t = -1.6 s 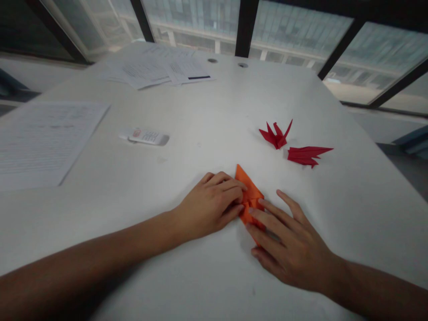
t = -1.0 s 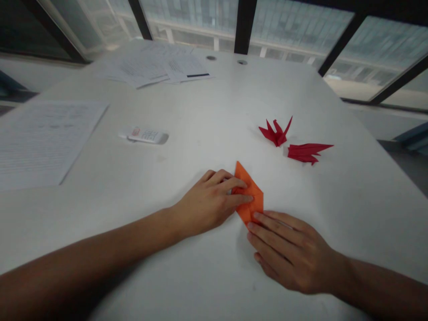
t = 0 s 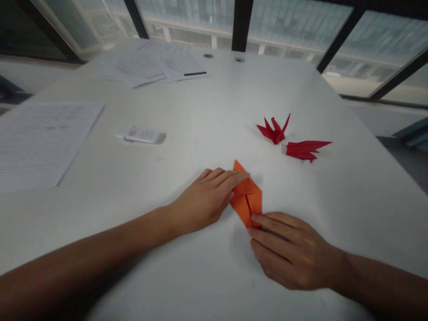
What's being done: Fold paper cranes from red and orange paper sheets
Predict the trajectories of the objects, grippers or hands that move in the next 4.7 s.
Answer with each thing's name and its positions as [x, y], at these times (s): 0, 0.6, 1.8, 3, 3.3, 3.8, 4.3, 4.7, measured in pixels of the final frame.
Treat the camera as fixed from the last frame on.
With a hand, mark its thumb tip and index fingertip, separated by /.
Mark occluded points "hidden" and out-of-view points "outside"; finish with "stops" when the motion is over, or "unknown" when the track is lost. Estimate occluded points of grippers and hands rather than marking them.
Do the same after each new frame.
orange origami paper: [247, 197] [246, 196] [244, 195] [243, 196] [243, 196] [243, 203] stops
left hand: [232, 194]/[248, 179] [237, 204]/[247, 177] [241, 214]/[250, 208] [232, 199]/[249, 186] [237, 211]/[250, 193] [232, 198]/[250, 195] [226, 217]/[231, 219] [228, 205]/[228, 208]
right hand: [261, 252]/[253, 247] [260, 248]/[255, 247] [261, 247]/[255, 248] [260, 241]/[249, 231] [261, 240]/[251, 233] [259, 235]/[254, 232] [268, 220]/[263, 220] [270, 213]/[266, 193]

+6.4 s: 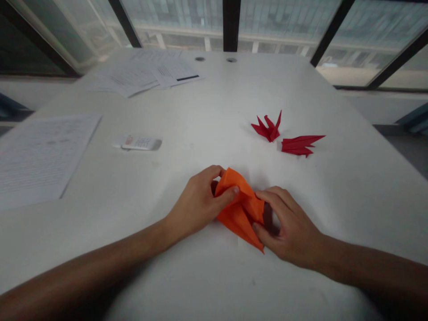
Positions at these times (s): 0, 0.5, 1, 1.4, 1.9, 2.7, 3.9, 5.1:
orange origami paper: [241, 206] [237, 206] [234, 209] [231, 210] [231, 203] [232, 201] [235, 198] [246, 219]
left hand: [238, 188]/[230, 188] [231, 186]/[232, 189] [239, 190]/[228, 188] [228, 179]/[225, 190] [224, 171]/[219, 184] [227, 177]/[227, 174] [228, 192]/[227, 160] [230, 213]/[249, 192]
right hand: [260, 221]/[253, 196] [262, 221]/[247, 205] [251, 234]/[242, 214] [250, 238]/[238, 218] [252, 235]/[239, 217] [254, 231]/[241, 213] [253, 242]/[240, 219] [257, 214]/[253, 201]

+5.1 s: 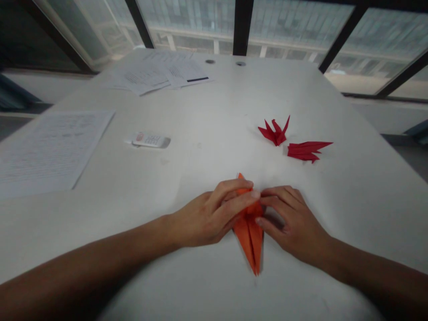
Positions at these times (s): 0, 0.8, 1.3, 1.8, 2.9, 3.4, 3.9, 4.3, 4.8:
orange origami paper: [249, 220] [250, 219] [250, 219] [251, 205] [251, 220] [251, 217] stops
left hand: [233, 214]/[255, 194] [239, 216]/[252, 177] [242, 214]/[250, 198] [246, 218]/[238, 200] [247, 230]/[247, 214] [246, 227]/[250, 216] [249, 234]/[250, 208] [246, 226]/[249, 208] [246, 223]/[249, 200]
right hand: [260, 216]/[257, 203] [263, 214]/[258, 205] [261, 218]/[252, 213] [261, 212]/[260, 192] [255, 238]/[253, 221] [263, 229]/[258, 230] [260, 227]/[257, 225] [265, 220]/[274, 224] [264, 211]/[261, 209]

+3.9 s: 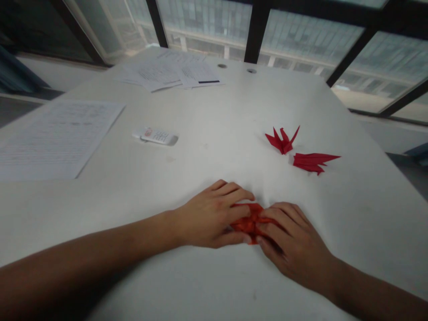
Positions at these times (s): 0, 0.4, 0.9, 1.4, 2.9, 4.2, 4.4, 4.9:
left hand: [251, 242]/[253, 215] [248, 233]/[251, 214] [248, 230]/[252, 206] [249, 227]/[248, 221] [246, 235]/[237, 233] [244, 225]/[256, 207] [249, 225]/[249, 222] [244, 216]/[243, 219]
right hand: [261, 235]/[259, 233] [267, 229]/[276, 234] [266, 219]/[264, 216] [264, 219]/[263, 223] [262, 240]/[254, 236] [259, 222]/[255, 208] [261, 223]/[254, 218] [264, 222]/[254, 220]

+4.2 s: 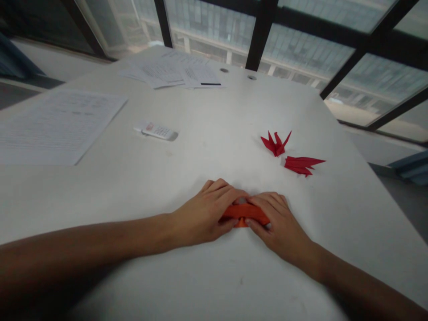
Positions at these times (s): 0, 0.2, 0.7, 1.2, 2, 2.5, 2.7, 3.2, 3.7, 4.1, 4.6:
orange origami paper: [243, 214] [245, 216] [241, 216] [244, 216] [241, 212] [241, 211] [242, 211] [243, 215] [242, 215] [246, 209] [254, 195]
left hand: [235, 219]/[248, 203] [240, 219]/[240, 217] [236, 211]/[235, 214] [241, 219]/[237, 220] [231, 220]/[231, 219] [237, 216]/[237, 219] [237, 214]/[237, 218] [240, 222]/[238, 218] [238, 217]/[235, 216] [245, 228]/[247, 190] [256, 225]/[240, 184]
right hand: [250, 218]/[246, 204] [251, 218]/[246, 214] [254, 218]/[245, 215] [253, 221]/[245, 219] [247, 224]/[244, 222] [250, 221]/[241, 217] [251, 218]/[246, 216] [250, 217]/[250, 221] [253, 216]/[249, 221] [259, 210]/[259, 206] [262, 199]/[260, 193]

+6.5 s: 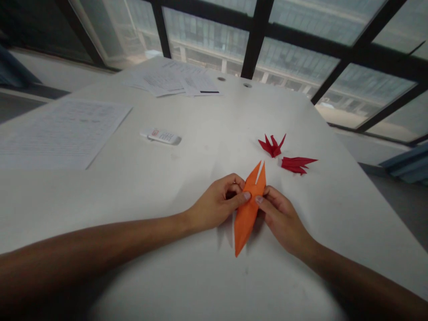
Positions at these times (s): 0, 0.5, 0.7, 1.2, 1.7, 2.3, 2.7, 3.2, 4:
orange origami paper: [249, 207] [250, 208] [252, 209] [254, 208] [249, 204] [248, 204] [252, 205] [251, 191] [259, 193]
left hand: [257, 194]/[247, 195] [250, 195]/[249, 179] [248, 200]/[249, 198] [250, 206]/[249, 196] [248, 197]/[247, 191] [246, 189]/[243, 173] [248, 195]/[246, 187] [248, 206]/[254, 191] [257, 216]/[252, 179]
right hand: [256, 198]/[255, 200] [256, 195]/[259, 186] [260, 196]/[260, 190] [260, 209]/[256, 196] [255, 203]/[259, 201] [260, 202]/[257, 201] [262, 206]/[255, 199] [258, 206]/[258, 193] [264, 210]/[264, 219]

